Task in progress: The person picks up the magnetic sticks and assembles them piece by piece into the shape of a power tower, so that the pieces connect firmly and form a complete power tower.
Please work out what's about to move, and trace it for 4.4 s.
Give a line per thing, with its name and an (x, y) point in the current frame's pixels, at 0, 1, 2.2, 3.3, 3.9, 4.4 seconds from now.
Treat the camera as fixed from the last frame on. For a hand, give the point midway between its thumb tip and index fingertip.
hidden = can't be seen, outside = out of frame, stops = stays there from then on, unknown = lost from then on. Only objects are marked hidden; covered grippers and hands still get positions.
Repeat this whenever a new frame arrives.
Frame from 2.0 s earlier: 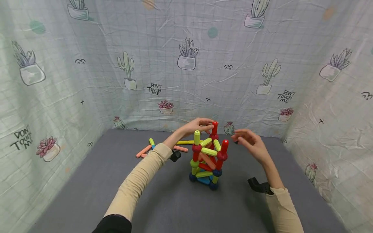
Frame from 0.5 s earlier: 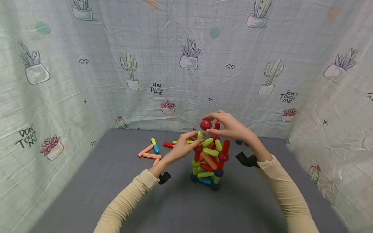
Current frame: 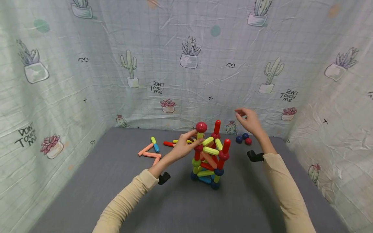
red magnetic ball: (248, 141) (248, 145) (220, 117) stops
dark blue magnetic ball: (239, 139) (239, 139) (239, 140) (231, 132) (230, 137) (230, 137)
left hand: (202, 138) (202, 137) (201, 137) (202, 137) (165, 154) (158, 167)

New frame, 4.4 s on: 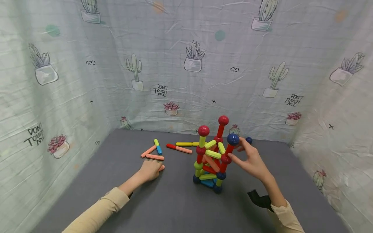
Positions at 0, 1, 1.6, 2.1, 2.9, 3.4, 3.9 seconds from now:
long salmon magnetic stick: (161, 168) (219, 146) (218, 146) stops
long salmon magnetic stick: (155, 157) (155, 157) (155, 157) (155, 157) (187, 129) (214, 124) (213, 128)
left hand: (161, 169) (218, 139) (214, 138) (174, 129) (189, 125) (214, 119) (208, 125)
right hand: (230, 149) (230, 150) (229, 150) (227, 153) (233, 137) (232, 127) (230, 129)

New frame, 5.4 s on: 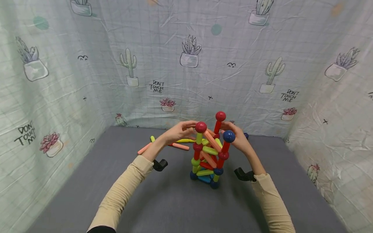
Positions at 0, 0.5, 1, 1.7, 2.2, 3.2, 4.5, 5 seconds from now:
red magnetic ball: (200, 127) (199, 124) (210, 115) stops
red magnetic ball: (220, 116) (225, 119) (229, 133) stops
dark blue magnetic ball: (229, 136) (222, 138) (195, 126) stops
long salmon magnetic stick: (213, 141) (208, 140) (203, 130) stops
long salmon magnetic stick: (181, 146) (181, 146) (181, 146) (182, 148) (177, 139) (212, 143) (210, 139) (209, 140)
left hand: (198, 129) (193, 142) (195, 133) (177, 147) (171, 140) (206, 137) (206, 133) (194, 147)
right hand: (220, 129) (221, 137) (225, 152) (230, 143) (233, 135) (230, 135) (229, 134) (224, 152)

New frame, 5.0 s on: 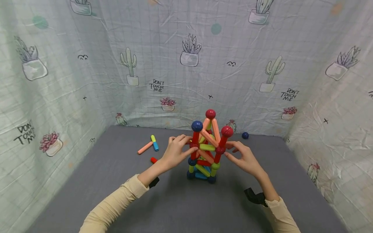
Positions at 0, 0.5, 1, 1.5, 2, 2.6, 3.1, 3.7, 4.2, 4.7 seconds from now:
red magnetic ball: (210, 114) (216, 114) (216, 113) (216, 113) (216, 113) (216, 113) (216, 113) (216, 113) (220, 119) (219, 130)
red magnetic ball: (227, 131) (221, 132) (221, 132) (221, 131) (221, 131) (221, 131) (220, 132) (220, 130) (197, 128) (189, 122)
dark blue magnetic ball: (197, 126) (196, 120) (196, 120) (196, 120) (196, 120) (196, 120) (196, 120) (195, 119) (196, 112) (208, 113)
long salmon magnetic stick: (205, 126) (208, 123) (208, 121) (208, 121) (208, 121) (208, 121) (208, 121) (209, 119) (209, 124) hidden
long salmon magnetic stick: (216, 130) (218, 123) (217, 123) (217, 123) (217, 123) (217, 123) (217, 123) (217, 122) (210, 134) (202, 137)
long salmon magnetic stick: (209, 138) (206, 134) (206, 135) (206, 135) (206, 135) (206, 135) (206, 135) (206, 135) (202, 131) (199, 127)
short red magnetic stick: (154, 161) (154, 161) (154, 161) (156, 161) (188, 125) (207, 125) (206, 126) (207, 124) (196, 119) (200, 117)
left hand: (194, 145) (193, 139) (184, 145) (154, 165) (187, 128) (205, 120) (203, 122) (193, 138) (192, 130) (191, 130)
right hand: (224, 150) (220, 152) (224, 133) (220, 133) (220, 132) (221, 133) (219, 133) (219, 127) (220, 138) (219, 148)

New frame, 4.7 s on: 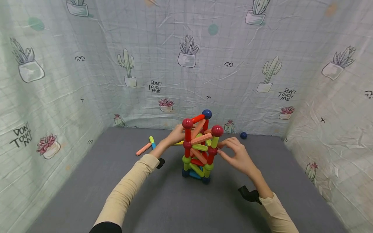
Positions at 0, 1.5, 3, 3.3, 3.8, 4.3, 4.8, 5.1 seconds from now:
short blue magnetic stick: (154, 146) (156, 152) (205, 126) stops
short lime green magnetic stick: (152, 139) (152, 139) (152, 139) (152, 139) (152, 139) (152, 139) (163, 147) (162, 148)
left hand: (189, 131) (155, 151) (205, 127) (203, 128) (196, 127) (155, 142) (161, 146) (161, 146)
right hand: (218, 150) (220, 132) (217, 132) (216, 133) (216, 132) (217, 143) (216, 148) (218, 130)

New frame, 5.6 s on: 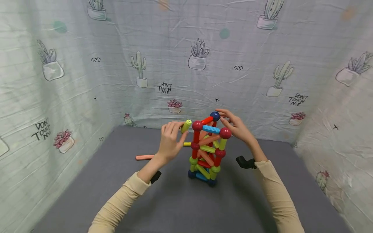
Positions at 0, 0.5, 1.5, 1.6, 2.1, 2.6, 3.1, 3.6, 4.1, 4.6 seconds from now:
red magnetic ball: (225, 133) (226, 133) (193, 123) (193, 123) (193, 123) (193, 123) (195, 120) stops
red magnetic ball: (197, 126) (198, 125) (209, 113) (209, 113) (209, 113) (209, 113) (215, 113) stops
dark blue magnetic ball: (215, 116) (217, 116) (221, 128) stops
long salmon magnetic stick: (209, 140) (210, 139) (211, 131) (211, 131) hidden hidden hidden hidden hidden hidden
short red magnetic stick: (207, 120) (208, 120) (215, 119) (214, 119) (215, 119) stops
short blue magnetic stick: (211, 129) (211, 129) (203, 117) (203, 117) (204, 116) stops
short lime green magnetic stick: (186, 126) (202, 135) (181, 110) (185, 112) (208, 126) stops
left hand: (185, 128) (198, 136) (184, 114) unknown
right hand: (218, 115) (218, 116) (221, 130) (222, 130) (221, 130) (221, 138) (219, 149) stops

